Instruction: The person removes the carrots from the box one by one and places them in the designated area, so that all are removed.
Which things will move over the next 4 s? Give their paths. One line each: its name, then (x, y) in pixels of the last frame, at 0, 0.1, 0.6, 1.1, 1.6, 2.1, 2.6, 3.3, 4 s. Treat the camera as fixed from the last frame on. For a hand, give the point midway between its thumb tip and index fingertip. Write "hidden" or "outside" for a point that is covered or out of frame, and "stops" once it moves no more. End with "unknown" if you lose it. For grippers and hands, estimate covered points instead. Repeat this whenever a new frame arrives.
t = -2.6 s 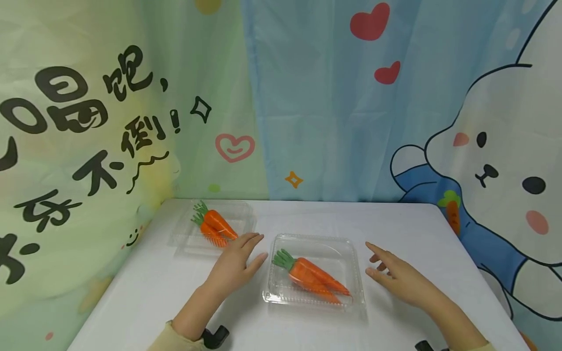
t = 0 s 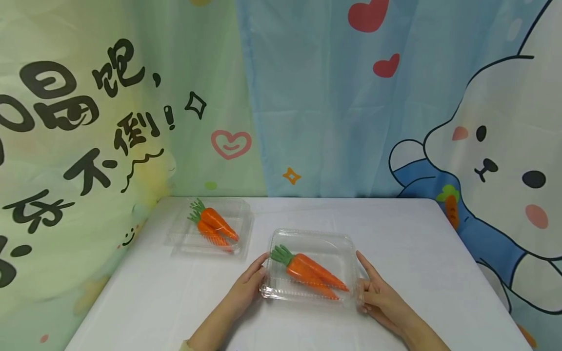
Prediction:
right hand: (362, 270) (362, 270) (362, 272) (363, 270) (363, 252) (360, 232) (355, 211) (351, 215) (351, 213)

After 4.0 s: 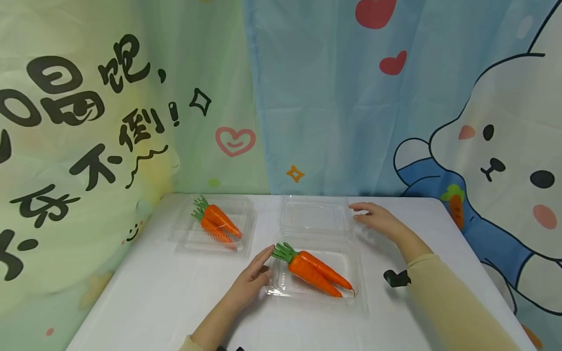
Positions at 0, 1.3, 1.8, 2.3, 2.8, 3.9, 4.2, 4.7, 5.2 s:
orange toy carrot: (309, 274) (309, 274) (309, 274) (310, 270) (323, 246) (377, 248) (377, 250) (375, 251) (373, 247)
right hand: (355, 211) (302, 256) (302, 262) (304, 256) (321, 226) (379, 230) (379, 232) (380, 233) (378, 222)

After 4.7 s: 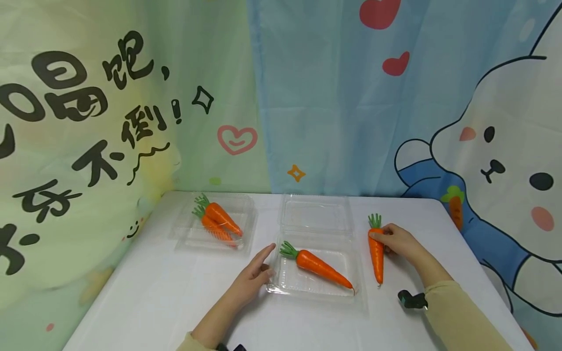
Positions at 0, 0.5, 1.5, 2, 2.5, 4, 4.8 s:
orange toy carrot: (320, 266) (320, 266) (320, 266) (318, 267) (318, 265) (398, 247) (395, 248)
right hand: (380, 234) (378, 222) (317, 249) (311, 258) (310, 256) (401, 230) (399, 232)

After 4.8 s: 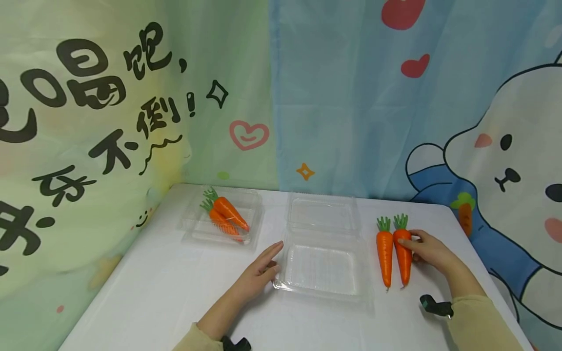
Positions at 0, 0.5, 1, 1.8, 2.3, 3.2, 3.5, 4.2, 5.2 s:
clear plastic clamshell box: (224, 216) (224, 216) (224, 216) (224, 216) (223, 215) (240, 208) (269, 209) (324, 249) (324, 265)
orange toy carrot: (230, 212) (230, 212) (230, 212) (230, 212) (229, 211) (248, 204) (279, 206) (335, 246) (333, 261)
orange toy carrot: (224, 223) (224, 223) (224, 223) (224, 223) (223, 223) (241, 217) (271, 221) (324, 259) (324, 274)
left hand: (288, 254) (288, 254) (270, 234) (196, 191) (201, 197) (217, 193) (240, 197) (288, 229) (285, 252)
right hand: (407, 236) (410, 230) (371, 212) (274, 207) (260, 208) (279, 200) (313, 203) (374, 245) (373, 261)

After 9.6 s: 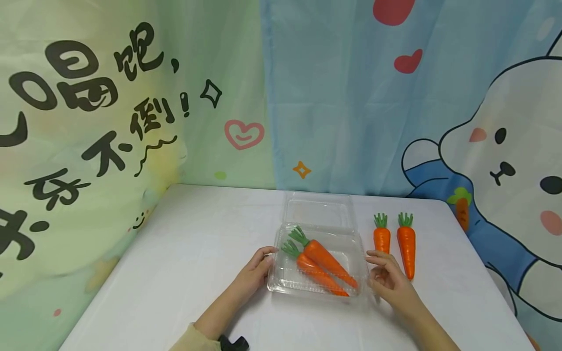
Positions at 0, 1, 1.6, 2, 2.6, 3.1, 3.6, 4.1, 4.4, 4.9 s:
orange toy carrot: (327, 259) (327, 259) (327, 259) (327, 259) (327, 259) (327, 259) (327, 259) (326, 259) (326, 259) (334, 244)
right hand: (370, 266) (370, 236) (362, 208) (356, 209) (355, 210) (342, 214) (323, 241) (320, 245) (319, 244) (330, 228)

